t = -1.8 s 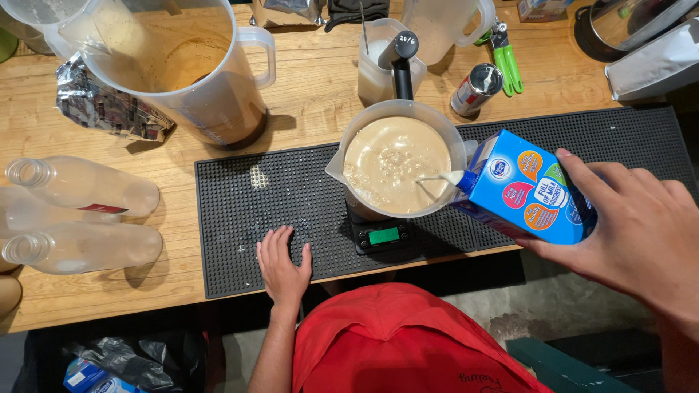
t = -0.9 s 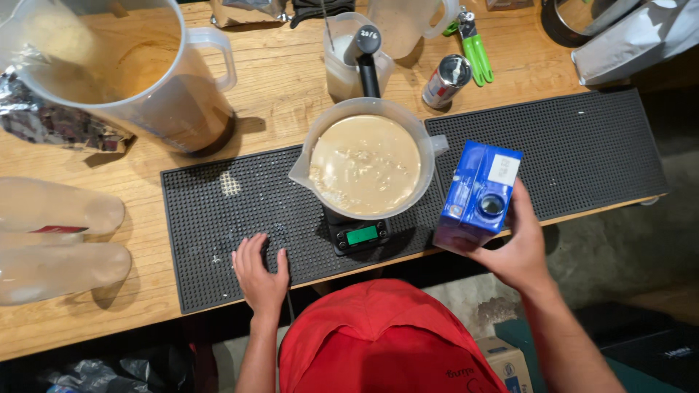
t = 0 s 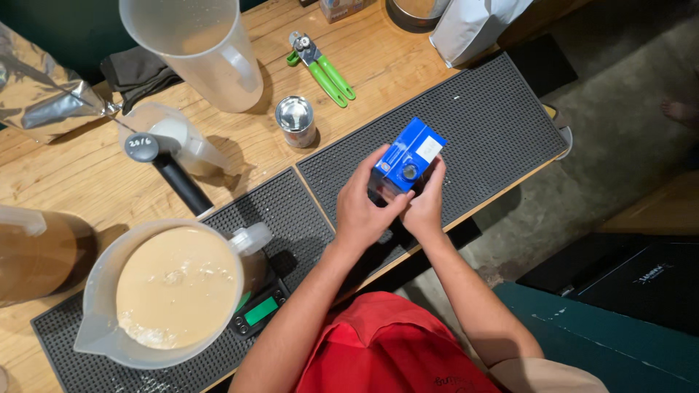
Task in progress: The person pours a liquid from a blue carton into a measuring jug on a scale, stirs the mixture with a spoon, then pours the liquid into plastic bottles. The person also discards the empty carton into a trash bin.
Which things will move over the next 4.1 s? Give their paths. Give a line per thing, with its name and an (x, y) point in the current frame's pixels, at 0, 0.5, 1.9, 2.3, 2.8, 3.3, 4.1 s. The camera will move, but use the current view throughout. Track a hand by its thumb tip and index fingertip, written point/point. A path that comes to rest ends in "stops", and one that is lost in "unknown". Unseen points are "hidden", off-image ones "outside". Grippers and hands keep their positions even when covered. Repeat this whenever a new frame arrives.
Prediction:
blue milk carton: (406, 162) (404, 144) (408, 137) stops
clear plastic measuring jug of milky mixture: (169, 290) (169, 290) (86, 352) outside outside (43, 389) outside
long twisted metal bar spoon: (109, 116) (109, 116) (109, 116) (109, 116) (109, 116) (109, 116) (84, 111)
left hand: (413, 202)/(386, 153) (410, 179)/(380, 135) outside/(114, 338) outside outside outside (244, 305)/(210, 285)
right hand: (376, 197)/(427, 158) (384, 177)/(434, 140) (230, 321)/(190, 257) outside/(88, 321) outside/(61, 333) (158, 348)/(159, 315) (26, 76)/(63, 92)

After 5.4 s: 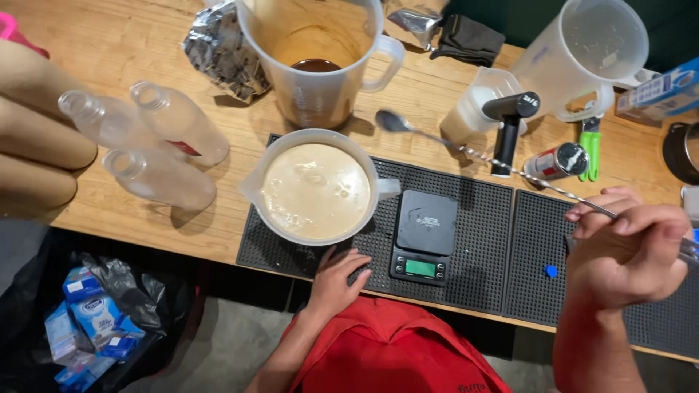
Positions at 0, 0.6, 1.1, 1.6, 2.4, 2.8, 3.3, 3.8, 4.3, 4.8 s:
long twisted metal bar spoon: (526, 177) (341, 180) (314, 163) (332, 171) (328, 190) (349, 157) (342, 178) (330, 196) (319, 184) (350, 162)
left hand: (370, 278)/(370, 265) (275, 232)/(269, 221) (282, 236)/(275, 224) (277, 246)/(274, 222) (273, 243)/(272, 230) stops
right hand: (679, 237)/(619, 240) (332, 147)/(354, 187) (291, 159)/(321, 179) (312, 152)/(331, 183) (300, 179)/(315, 206) (331, 149)/(347, 185) (331, 165)/(335, 193) (305, 182)/(320, 209) (309, 171)/(323, 197) (336, 153)/(342, 184)

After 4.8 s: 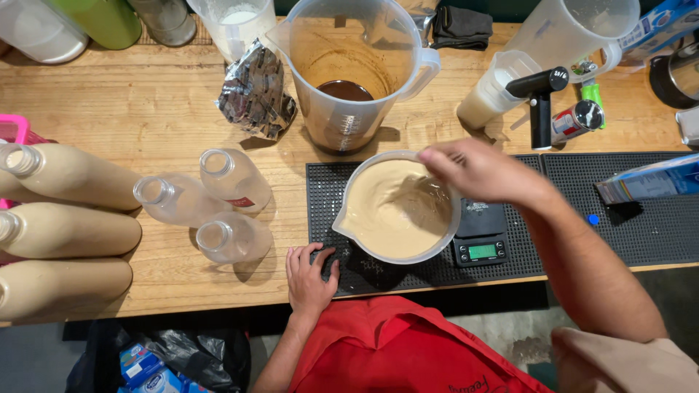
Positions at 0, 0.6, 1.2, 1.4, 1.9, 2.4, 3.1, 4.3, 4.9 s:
long twisted metal bar spoon: (435, 177) (411, 196) (423, 210) (418, 186) (429, 176) (440, 173) (422, 210) (408, 212) (438, 203)
right hand: (423, 172)/(429, 199) (409, 180)/(410, 200) (405, 198)/(408, 216) (414, 177)/(416, 197) (413, 176)/(427, 199) (415, 179)/(420, 200) (401, 213)/(420, 231) (391, 206)/(410, 227) (421, 197)/(433, 224)

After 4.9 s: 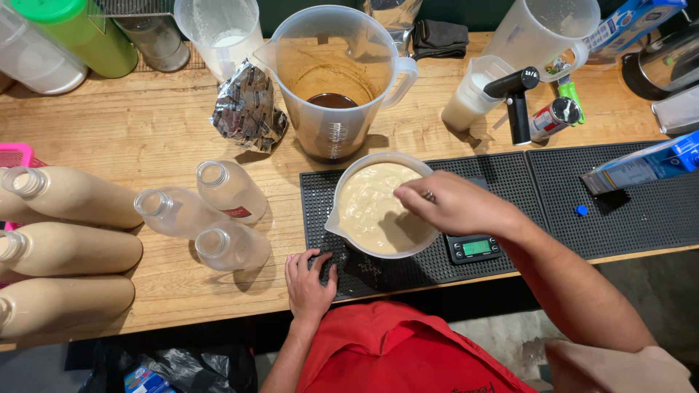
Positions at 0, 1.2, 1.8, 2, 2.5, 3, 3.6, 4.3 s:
clear plastic measuring jug of milky mixture: (386, 205) (386, 205) (386, 205) (386, 205) (386, 205) (392, 204) (368, 207) (439, 224)
long twisted metal bar spoon: (422, 199) (432, 273) (532, 173) (563, 114) (495, 46) hidden hidden hidden
clear plastic bottle: (233, 247) (233, 247) (233, 247) (233, 247) (233, 247) (233, 247) (236, 245) (334, 257)
left hand: (334, 273)/(331, 264) (335, 275)/(331, 263) (336, 271)/(326, 263) (331, 274)/(317, 263) (337, 278)/(316, 263) (323, 273)/(309, 268) (266, 256)/(195, 253) (365, 274)/(321, 241)
right hand: (404, 195)/(418, 220) (491, 377)/(474, 367) (601, 236)/(575, 248) (610, 151)/(584, 165) (537, 98)/(546, 78) (463, 217)/(437, 195) (431, 182)/(386, 163) (513, 216)/(465, 183)

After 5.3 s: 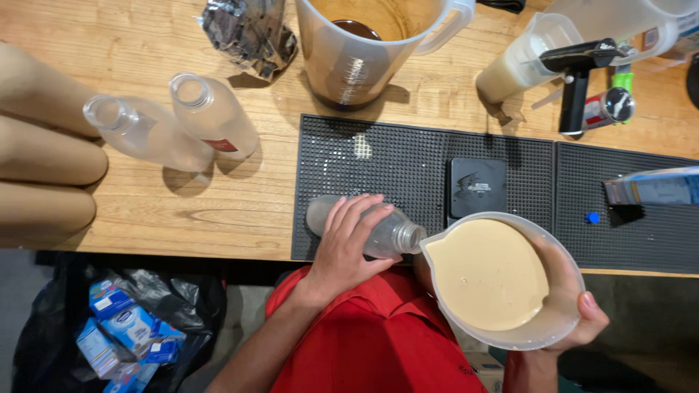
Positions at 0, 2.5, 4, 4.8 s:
clear plastic measuring jug of milky mixture: (500, 281) (538, 288) (541, 291) (551, 299)
right hand: (590, 302)/(531, 245) outside/(591, 377) (672, 316)/(593, 248) (679, 321)/(599, 251)

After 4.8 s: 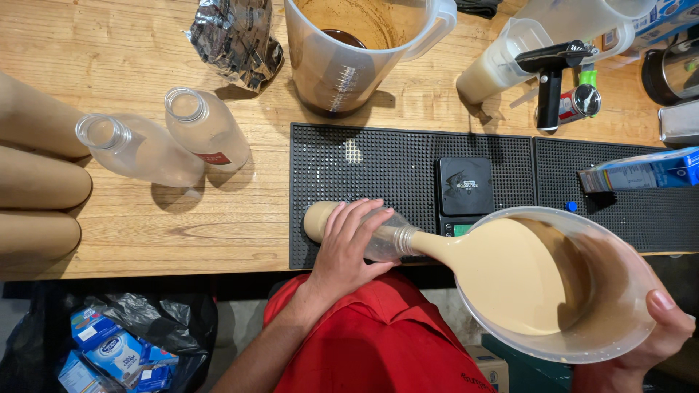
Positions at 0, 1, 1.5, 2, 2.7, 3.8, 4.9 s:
clear plastic measuring jug of milky mixture: (550, 284) hidden hidden hidden (540, 284) (537, 282) (527, 279)

